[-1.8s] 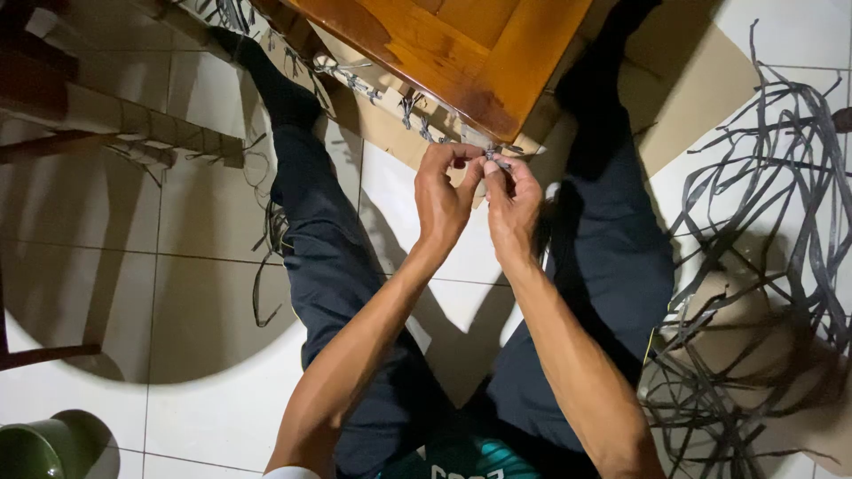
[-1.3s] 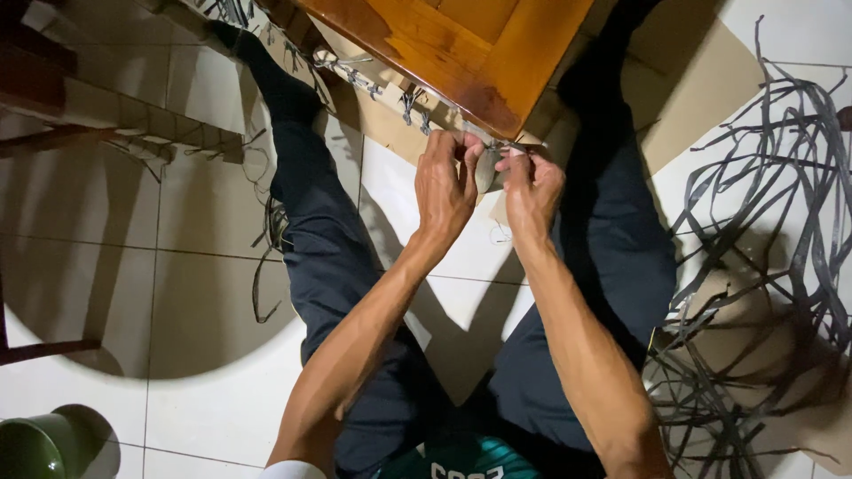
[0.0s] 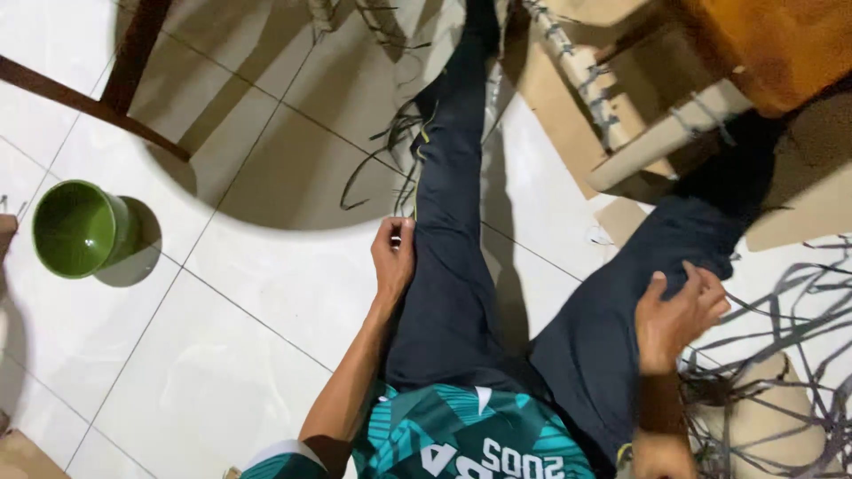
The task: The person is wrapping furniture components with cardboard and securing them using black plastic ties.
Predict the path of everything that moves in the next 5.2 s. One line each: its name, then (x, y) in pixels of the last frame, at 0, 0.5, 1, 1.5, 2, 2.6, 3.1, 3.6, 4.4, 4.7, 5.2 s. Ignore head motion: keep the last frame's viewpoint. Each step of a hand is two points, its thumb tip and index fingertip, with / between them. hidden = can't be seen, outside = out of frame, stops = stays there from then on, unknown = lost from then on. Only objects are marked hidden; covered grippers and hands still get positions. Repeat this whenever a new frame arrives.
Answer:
black plastic tie: (355, 174) (355, 174) (331, 181) (329, 209) (329, 209) (333, 225) (335, 191) (603, 263) (647, 132) (654, 142) (647, 159)
small bunch of black plastic ties: (402, 137) (402, 137) (383, 133) (403, 195) (379, 251) (395, 250) (393, 231) stops
left hand: (406, 222)/(408, 224) (406, 170)/(394, 145) (412, 165)/(401, 134) (408, 108)/(390, 81) (416, 238)/(393, 208) (368, 243)/(356, 233) (369, 219)/(351, 204) (585, 262)/(595, 247) (679, 135)/(666, 138) (671, 157)/(660, 158) (650, 183)/(647, 183)
right hand: (655, 277)/(676, 269) (647, 279)/(678, 267) (655, 274)/(681, 270) (659, 275)/(686, 270) (660, 277)/(683, 264) (670, 272)/(692, 259) (609, 253)/(624, 244) (645, 231)/(630, 222) (703, 181)/(700, 165) (702, 194)/(698, 194) (682, 190)/(691, 186)

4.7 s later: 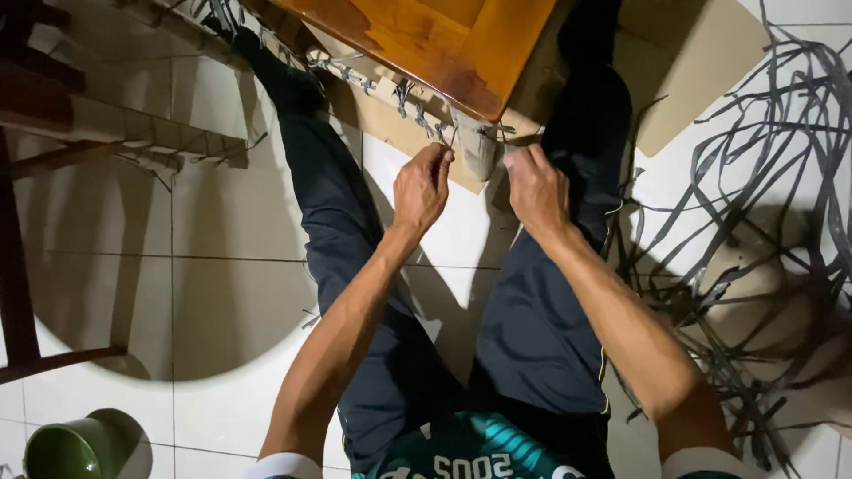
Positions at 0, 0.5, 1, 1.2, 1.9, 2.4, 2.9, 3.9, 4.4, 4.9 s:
black plastic tie: (455, 134) (457, 153) (464, 161) (462, 158) (465, 162) (463, 158) (463, 166) (470, 165) (472, 152) (470, 155)
left hand: (449, 156)/(447, 159) (453, 183)/(453, 183) (467, 187)/(466, 185) (469, 184)/(470, 179) (458, 230)/(461, 235) (439, 276)/(440, 293) (442, 205)/(446, 174) (418, 231)/(423, 208) (467, 164)/(461, 153) (468, 156)/(469, 168)
right hand: (511, 160)/(511, 160) (481, 174)/(484, 168) (484, 165)/(478, 149) (485, 169)/(469, 155) (479, 174)/(469, 164) (478, 174)/(468, 163) (478, 168)/(472, 162) (481, 171)/(479, 162) (483, 172)/(480, 162) (474, 167)/(477, 164)

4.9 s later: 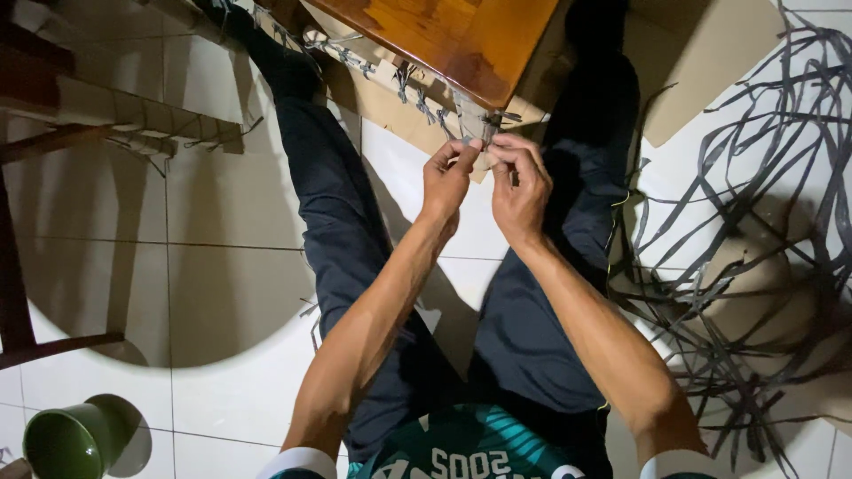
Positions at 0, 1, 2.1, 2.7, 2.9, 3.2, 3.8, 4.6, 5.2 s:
left hand: (481, 144)/(482, 158) (446, 127)/(453, 130) (476, 137)/(481, 138) (475, 138)/(481, 140) (476, 140)/(477, 138) (476, 136)/(472, 134) (479, 133)/(473, 133) (294, 290)/(285, 283) (347, 322)/(344, 319)
right hand: (488, 158)/(491, 154) (500, 131)/(499, 141) (489, 158)/(484, 162) (487, 146)/(485, 144) (490, 145)/(487, 140) (488, 142)/(485, 136) (499, 134)/(492, 139) (569, 237)/(591, 212) (527, 246)/(566, 204)

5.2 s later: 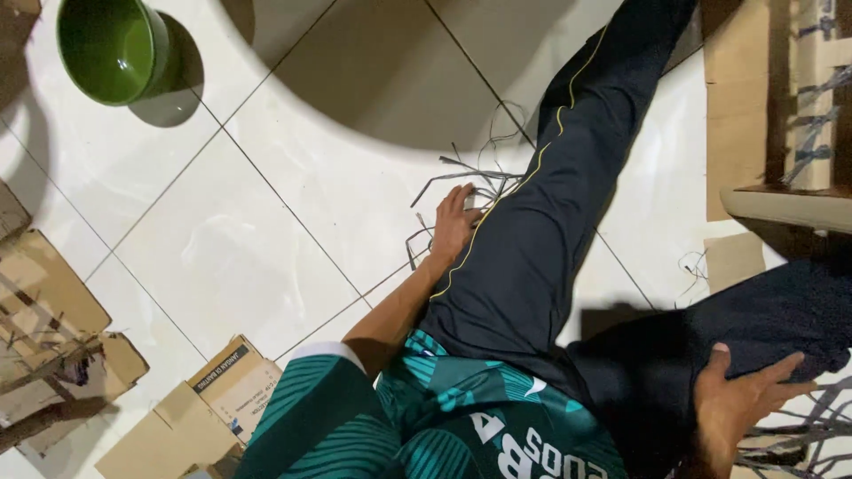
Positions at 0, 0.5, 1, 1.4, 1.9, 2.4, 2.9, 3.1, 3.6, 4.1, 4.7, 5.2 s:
black plastic tie: hidden hidden hidden hidden (416, 166) (429, 130) (657, 276) (695, 265) outside outside outside outside
small bunch of black plastic ties: (466, 193) (463, 146) (466, 151) (473, 159) (482, 146) stops
left hand: (476, 219)/(477, 214) (434, 161)/(430, 147) (419, 166)/(422, 151) (461, 210)/(474, 197) (406, 164)/(402, 153) (414, 142)/(412, 133) (651, 273)/(666, 265) (696, 222)/(701, 215) outside outside outside/(851, 246) (843, 272)/(844, 269)
right hand: (716, 345)/(802, 362) (715, 354)/(797, 370) (722, 353)/(806, 368) (724, 351)/(807, 365) (718, 350)/(799, 362) (724, 349)/(809, 364) (648, 309)/(680, 265) (703, 313)/(678, 309) outside outside outside outside

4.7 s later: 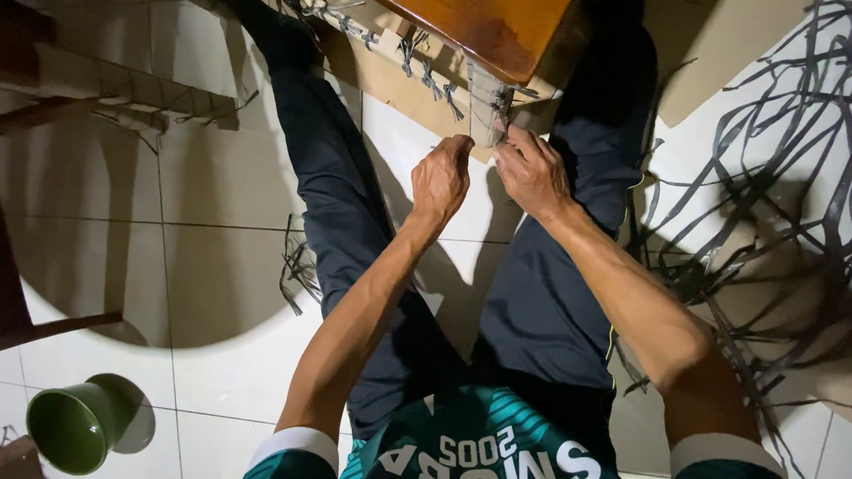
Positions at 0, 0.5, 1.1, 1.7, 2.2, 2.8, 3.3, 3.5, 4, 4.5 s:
black plastic tie: (473, 122) (484, 131) (484, 138) (491, 132) (500, 125) (495, 120) (502, 121) (502, 122) (492, 133) (494, 133)
left hand: (463, 147)/(468, 143) (478, 163)/(480, 159) (477, 143)/(476, 140) (493, 133)/(489, 152) (464, 119)/(470, 122) (458, 120)/(464, 124) (483, 122)/(483, 123) (494, 122)/(489, 129) (485, 127)/(489, 130) (480, 128)/(483, 129)
right hand: (500, 157)/(500, 148) (501, 150)/(495, 138) (497, 150)/(488, 136) (502, 144)/(505, 142) (532, 131)/(531, 134) (503, 133)/(515, 125) (507, 126)/(511, 129) (513, 128)/(511, 131) (491, 145)/(487, 147) (497, 136)/(490, 134)

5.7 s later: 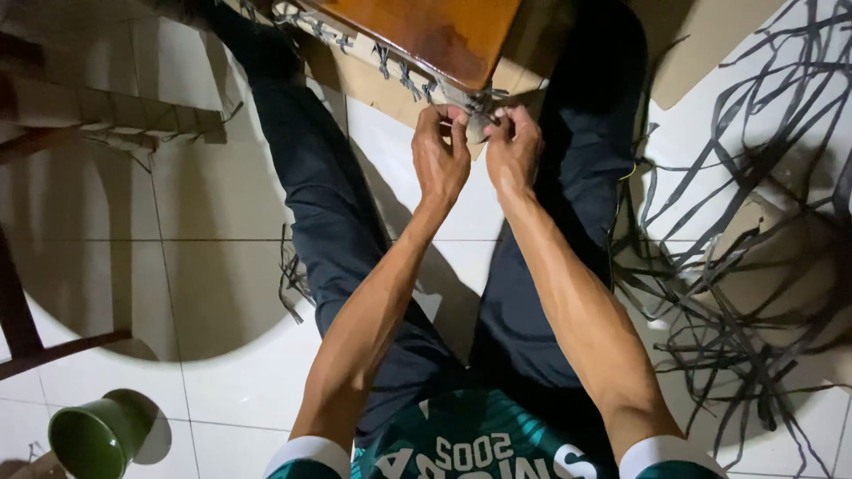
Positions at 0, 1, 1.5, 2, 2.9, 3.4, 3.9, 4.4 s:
black plastic tie: hidden hidden (260, 301) (248, 288) (513, 269) (569, 91) (479, 99) (480, 137)
left hand: (461, 112)/(456, 114) (316, 312)/(304, 309) (294, 288)/(278, 283) (265, 300)/(259, 295) (349, 213)/(346, 207) (452, 83)/(457, 37) (462, 109)/(461, 105) (457, 152)/(463, 150)
right hand: (498, 115)/(496, 113) (552, 217)/(597, 183) (527, 223)/(579, 185) (529, 216)/(572, 188) (529, 209)/(521, 221) (619, 83)/(619, 75) (546, 112)/(555, 106) (496, 160)/(499, 155)

